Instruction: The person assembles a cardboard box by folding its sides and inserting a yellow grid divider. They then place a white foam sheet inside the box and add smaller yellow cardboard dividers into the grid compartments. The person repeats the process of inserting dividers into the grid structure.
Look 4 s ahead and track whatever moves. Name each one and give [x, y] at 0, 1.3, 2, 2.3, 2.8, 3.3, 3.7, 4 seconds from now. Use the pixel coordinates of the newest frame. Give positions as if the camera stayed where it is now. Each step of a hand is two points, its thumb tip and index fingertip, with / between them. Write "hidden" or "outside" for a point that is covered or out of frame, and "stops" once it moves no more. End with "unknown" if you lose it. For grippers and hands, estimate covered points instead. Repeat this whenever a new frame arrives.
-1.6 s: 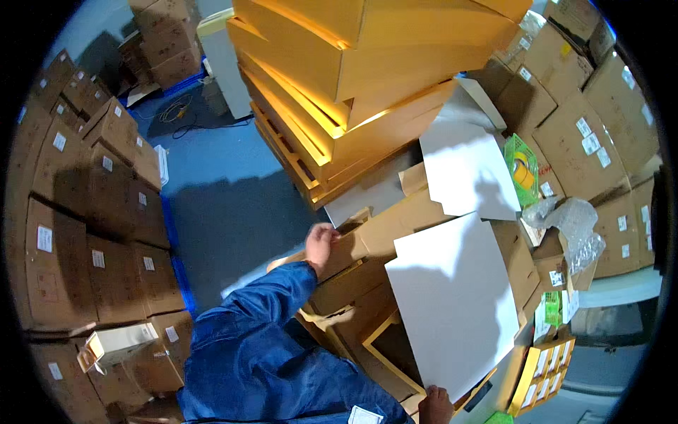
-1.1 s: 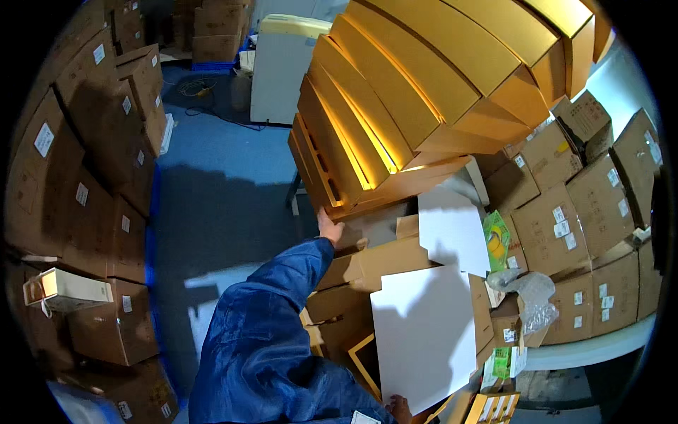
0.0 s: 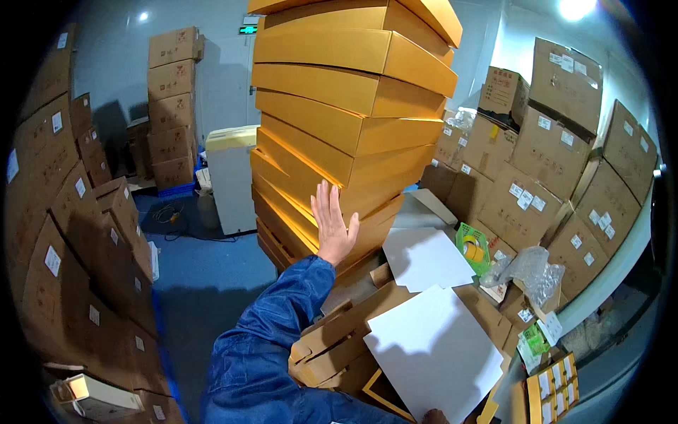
white foam sheet: [436, 353] [436, 352] [438, 357] [443, 360] [446, 363] [437, 358] [439, 358] [447, 365]
left hand: [354, 216]/[334, 187] [394, 41]/[375, 8] [371, 49]/[366, 18] [355, 32]/[354, 8] [359, 44]/[357, 21] [370, 47]/[367, 18] [394, 9]/outside [561, 330]/[598, 333]

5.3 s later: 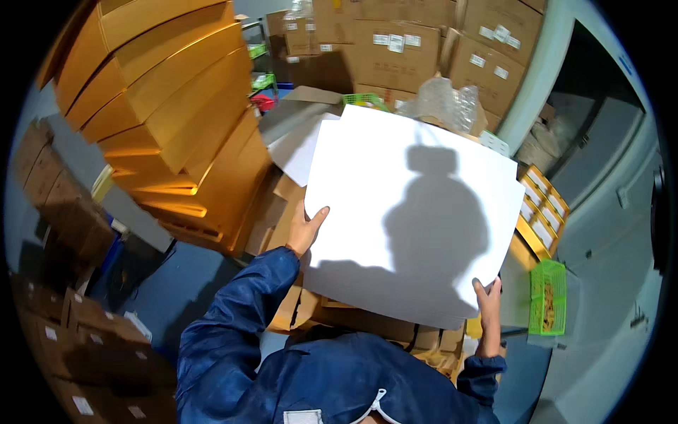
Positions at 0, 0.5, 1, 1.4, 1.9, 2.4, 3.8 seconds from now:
white foam sheet: [408, 212] [478, 260] [512, 227] [528, 176] [536, 229] [458, 154] [394, 208]
left hand: [324, 208]/[314, 197] [391, 289]/[409, 264] [413, 199]/[401, 153] [444, 211]/[427, 175] [455, 239]/[466, 190] [360, 170]/[345, 145] [299, 240]/[293, 231]
right hand: [478, 282]/[485, 273] [530, 262]/[574, 228] [597, 252]/[589, 241] [594, 254]/[581, 238] [588, 249]/[596, 233] [570, 216]/[566, 213] [459, 228]/[460, 226]

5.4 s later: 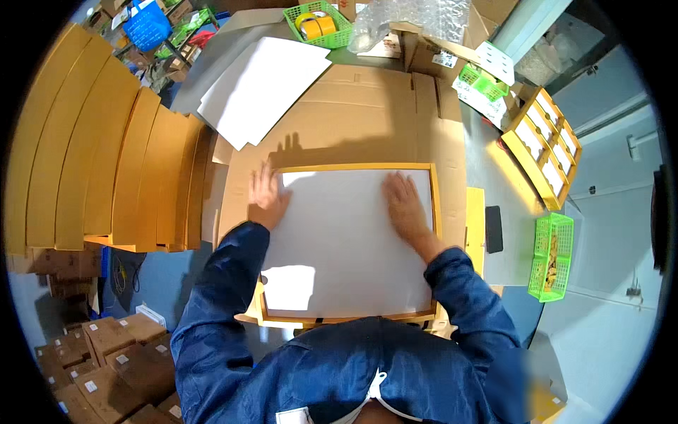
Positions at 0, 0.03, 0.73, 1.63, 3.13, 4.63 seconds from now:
white foam sheet: [344, 242] [345, 241] [362, 237] stops
left hand: [289, 190]/[282, 174] [294, 196]/[284, 176] [293, 209]/[290, 187] [299, 183]/[291, 163] [418, 202]/[406, 189] unknown
right hand: [387, 205]/[387, 185] [379, 214]/[380, 191] [429, 225]/[437, 206] [466, 330]/[479, 327] [408, 302]/[407, 300] [408, 283]/[416, 282]

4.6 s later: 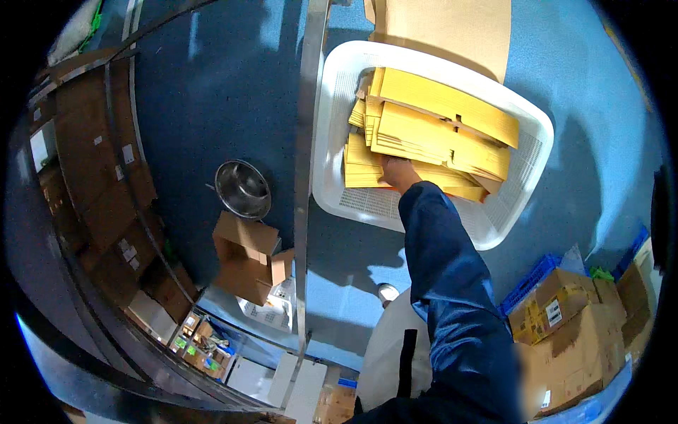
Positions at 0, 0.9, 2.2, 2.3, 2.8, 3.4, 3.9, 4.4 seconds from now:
bundle of yellow cardboard divider strips: [408, 178] [407, 199] [50, 250] [48, 266] [46, 334] stops
long yellow cardboard divider strip: hidden hidden hidden [37, 244] outside outside hidden hidden
right hand: [380, 180]/[383, 155] [385, 221]/[373, 185] [78, 269]/[35, 210] [71, 278]/[28, 228] unknown

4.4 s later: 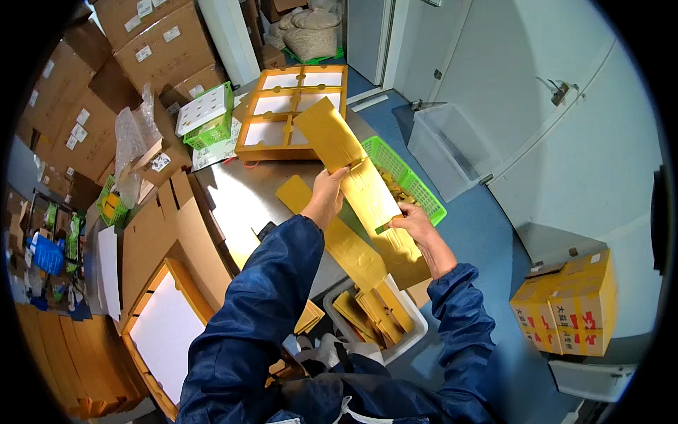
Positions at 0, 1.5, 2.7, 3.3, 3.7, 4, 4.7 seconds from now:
long yellow cardboard divider strip: [366, 191] [403, 190] [271, 270] [187, 358] [162, 369] [164, 368] [162, 378]
left hand: [346, 166]/[348, 161] [371, 184]/[368, 179] [269, 278]/[288, 272] [191, 367]/[186, 347] [152, 380]/[145, 362] [155, 375]/[152, 360] [128, 378]/[128, 368]
right hand: [389, 223]/[387, 209] [398, 214]/[412, 195] [295, 297]/[288, 246] [200, 351]/[187, 344] [186, 384]/[153, 356] [171, 377]/[148, 358] [202, 400]/[188, 359]

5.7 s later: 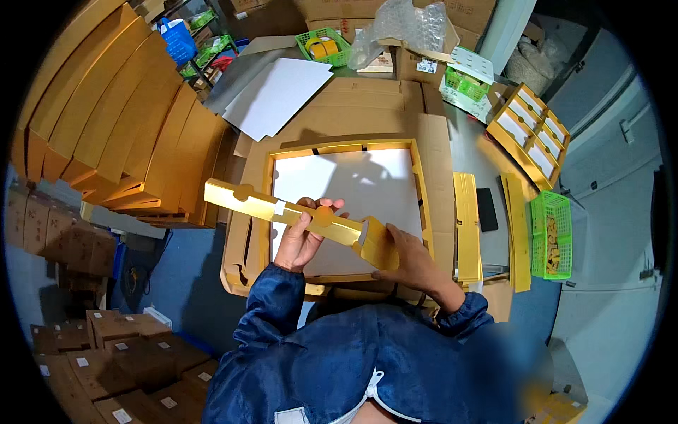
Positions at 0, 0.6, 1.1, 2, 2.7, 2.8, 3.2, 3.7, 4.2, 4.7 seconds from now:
long yellow cardboard divider strip: [318, 220] [313, 223] [308, 205] [342, 221] [360, 220] [358, 222] [350, 224] stops
left hand: [306, 212]/[315, 207] [292, 203]/[305, 201] [360, 245]/[365, 235] [263, 236]/[250, 205] [302, 242]/[298, 231] [297, 244]/[295, 234] [289, 238]/[287, 230] [282, 235]/[277, 224] [275, 230]/[271, 220] [399, 238]/[402, 219]
right hand: [377, 275]/[390, 225] [377, 265]/[393, 253] [367, 253]/[384, 248] [442, 228]/[448, 219] [301, 240]/[305, 230] [303, 242]/[306, 234] [296, 236]/[300, 230] [291, 221]/[294, 217] [282, 222]/[284, 216] [428, 240]/[437, 230]

